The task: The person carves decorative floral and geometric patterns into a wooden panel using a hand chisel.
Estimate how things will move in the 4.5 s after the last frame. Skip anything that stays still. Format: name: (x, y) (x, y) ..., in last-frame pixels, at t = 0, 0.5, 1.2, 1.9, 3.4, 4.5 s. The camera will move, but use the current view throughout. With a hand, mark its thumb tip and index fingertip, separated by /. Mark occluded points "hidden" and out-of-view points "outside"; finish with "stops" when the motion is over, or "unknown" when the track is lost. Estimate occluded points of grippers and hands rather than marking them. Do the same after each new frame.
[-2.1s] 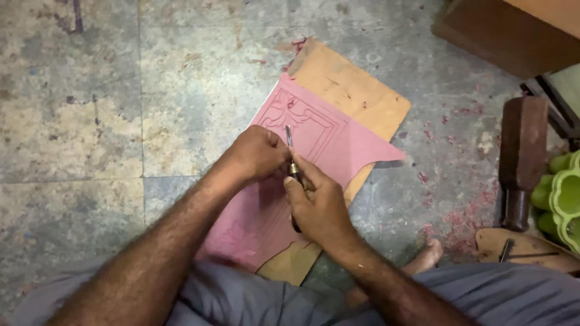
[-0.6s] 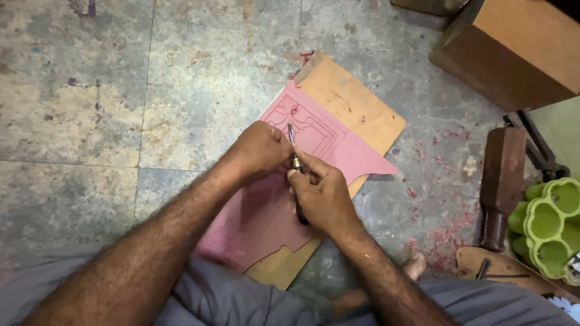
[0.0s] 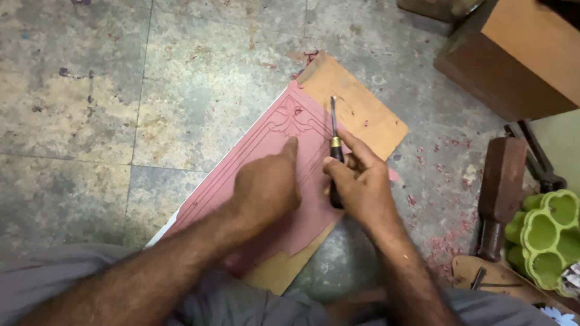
carving chisel with dark handle and brass collar: (336, 144) (341, 161) (289, 181) (293, 177) (329, 144) (329, 171)
left hand: (284, 184)/(287, 138) (286, 197)/(284, 139) (282, 161)/(279, 168) (282, 160)/(280, 169) (277, 173)/(282, 150) (275, 167)/(284, 137)
right hand: (328, 161)/(335, 131) (341, 184)/(341, 154) (282, 196)/(288, 167) (283, 190)/(287, 159) (325, 160)/(329, 132) (332, 192)/(329, 160)

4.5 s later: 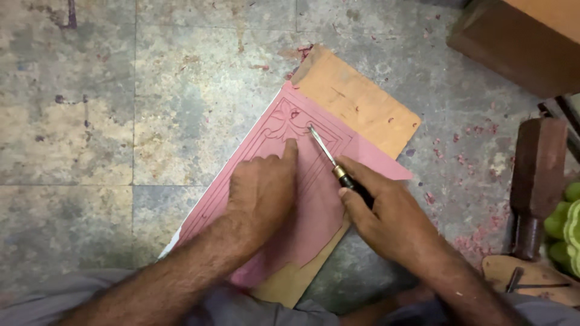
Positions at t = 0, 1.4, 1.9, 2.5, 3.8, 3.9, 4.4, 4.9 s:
carving chisel with dark handle and brass collar: (340, 172) (329, 178) (327, 178) (326, 179) (326, 178) (325, 178) (325, 177) (321, 172)
left hand: (282, 171)/(289, 137) (310, 156)/(317, 173) (310, 158)/(316, 174) (310, 157)/(318, 175) (314, 159)/(319, 179) (314, 159)/(319, 179) (313, 159)/(319, 177) (309, 153)/(316, 171)
right hand: (344, 196)/(339, 160) (333, 193)/(327, 168) (335, 191)/(328, 169) (331, 189)/(324, 168) (334, 189)/(325, 167) (334, 190)/(324, 166) (331, 187)/(322, 164) (327, 183)/(321, 159)

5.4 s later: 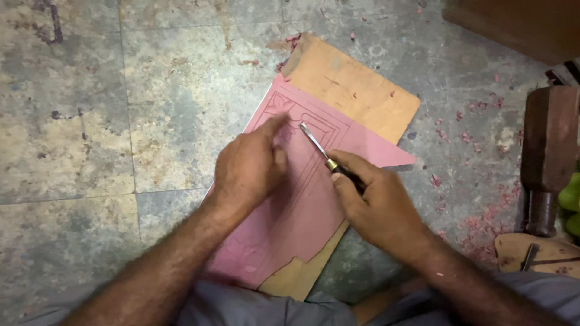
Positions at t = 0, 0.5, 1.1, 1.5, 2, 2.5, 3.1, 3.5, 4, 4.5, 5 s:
carving chisel with dark handle and brass collar: (332, 165) (304, 176) (304, 173) (301, 166) (317, 156) (305, 172) (331, 146) (325, 175) (324, 172) (319, 167) (317, 164)
left hand: (277, 148)/(283, 119) (298, 149)/(295, 164) (296, 147)/(294, 161) (294, 142)/(293, 157) (278, 137)/(273, 111) (298, 150)/(296, 165) (292, 149)/(297, 135) (273, 142)/(274, 116) (307, 151)/(309, 168) (306, 149)/(308, 164) (304, 147)/(307, 160)
right hand: (335, 178)/(330, 156) (302, 195)/(300, 165) (303, 189)/(299, 162) (300, 182)/(298, 154) (316, 172)/(313, 148) (303, 188)/(300, 159) (329, 163)/(325, 135) (327, 189)/(318, 162) (324, 184)/(314, 162) (320, 180)/(308, 156) (323, 177)/(307, 152)

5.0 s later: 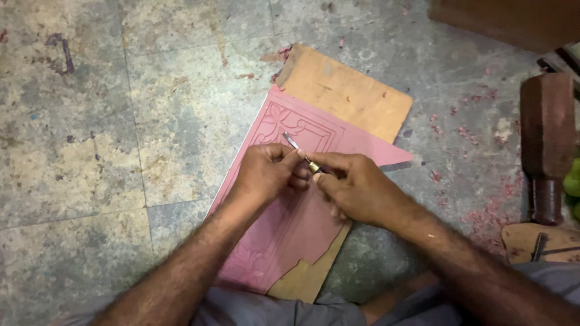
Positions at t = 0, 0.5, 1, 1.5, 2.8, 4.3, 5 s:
carving chisel with dark handle and brass collar: (314, 168) (324, 142) (338, 138) (289, 183) (280, 183) (272, 179) (273, 179)
left hand: (301, 153)/(306, 165) (284, 153)/(281, 126) (283, 163)/(292, 141) (273, 151)/(271, 163) (281, 153)/(279, 162) (278, 149)/(275, 159) (282, 146)/(271, 156)
right hand: (320, 179)/(304, 157) (326, 156)/(316, 131) (341, 152)/(334, 130) (282, 193)/(290, 172) (267, 191)/(282, 161) (257, 187)/(277, 157) (260, 189)/(275, 149)

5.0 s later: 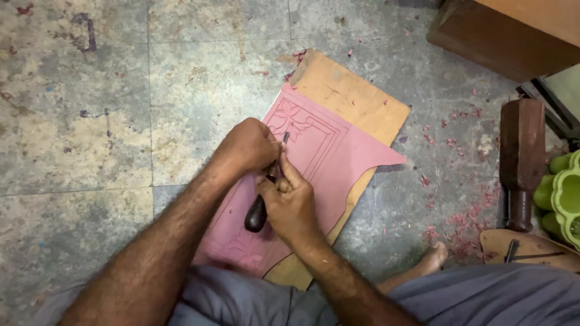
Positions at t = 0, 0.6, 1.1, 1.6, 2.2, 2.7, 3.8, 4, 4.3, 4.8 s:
carving chisel with dark handle and brass collar: (271, 177) (268, 171) (266, 173) (268, 171) (266, 173) (271, 171) (274, 174) (274, 171) (276, 168) (286, 159)
left hand: (282, 147)/(271, 155) (278, 143)/(273, 149) (279, 146)/(272, 150) (278, 142)/(268, 146) (278, 147)/(270, 151) (281, 143)/(274, 149) (280, 146)/(272, 151) (281, 146)/(272, 152) (281, 142)/(273, 146) (273, 130)/(270, 135)
right hand: (259, 183)/(275, 149) (256, 181)/(279, 147) (253, 180)/(272, 154) (258, 182)/(277, 148) (254, 180)/(272, 153) (261, 182)/(279, 153) (262, 179)/(273, 155) (263, 178)/(272, 152) (265, 176)/(271, 153) (281, 169)/(288, 146)

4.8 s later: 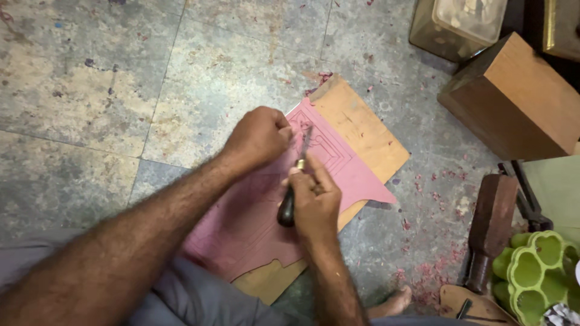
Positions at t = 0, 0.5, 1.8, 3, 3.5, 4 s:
carving chisel with dark handle and brass collar: (299, 167) (306, 164) (276, 184) (278, 179) (276, 177) (279, 173)
left hand: (292, 136)/(287, 139) (291, 136)/(284, 130) (285, 154)/(280, 159) (288, 150)/(283, 153) (287, 150)/(281, 153) (288, 144)/(281, 148)
right hand: (294, 175)/(302, 154) (299, 168)/(309, 150) (266, 184)/(283, 162) (268, 183)/(285, 162) (268, 182)/(285, 160) (271, 179)/(287, 155)

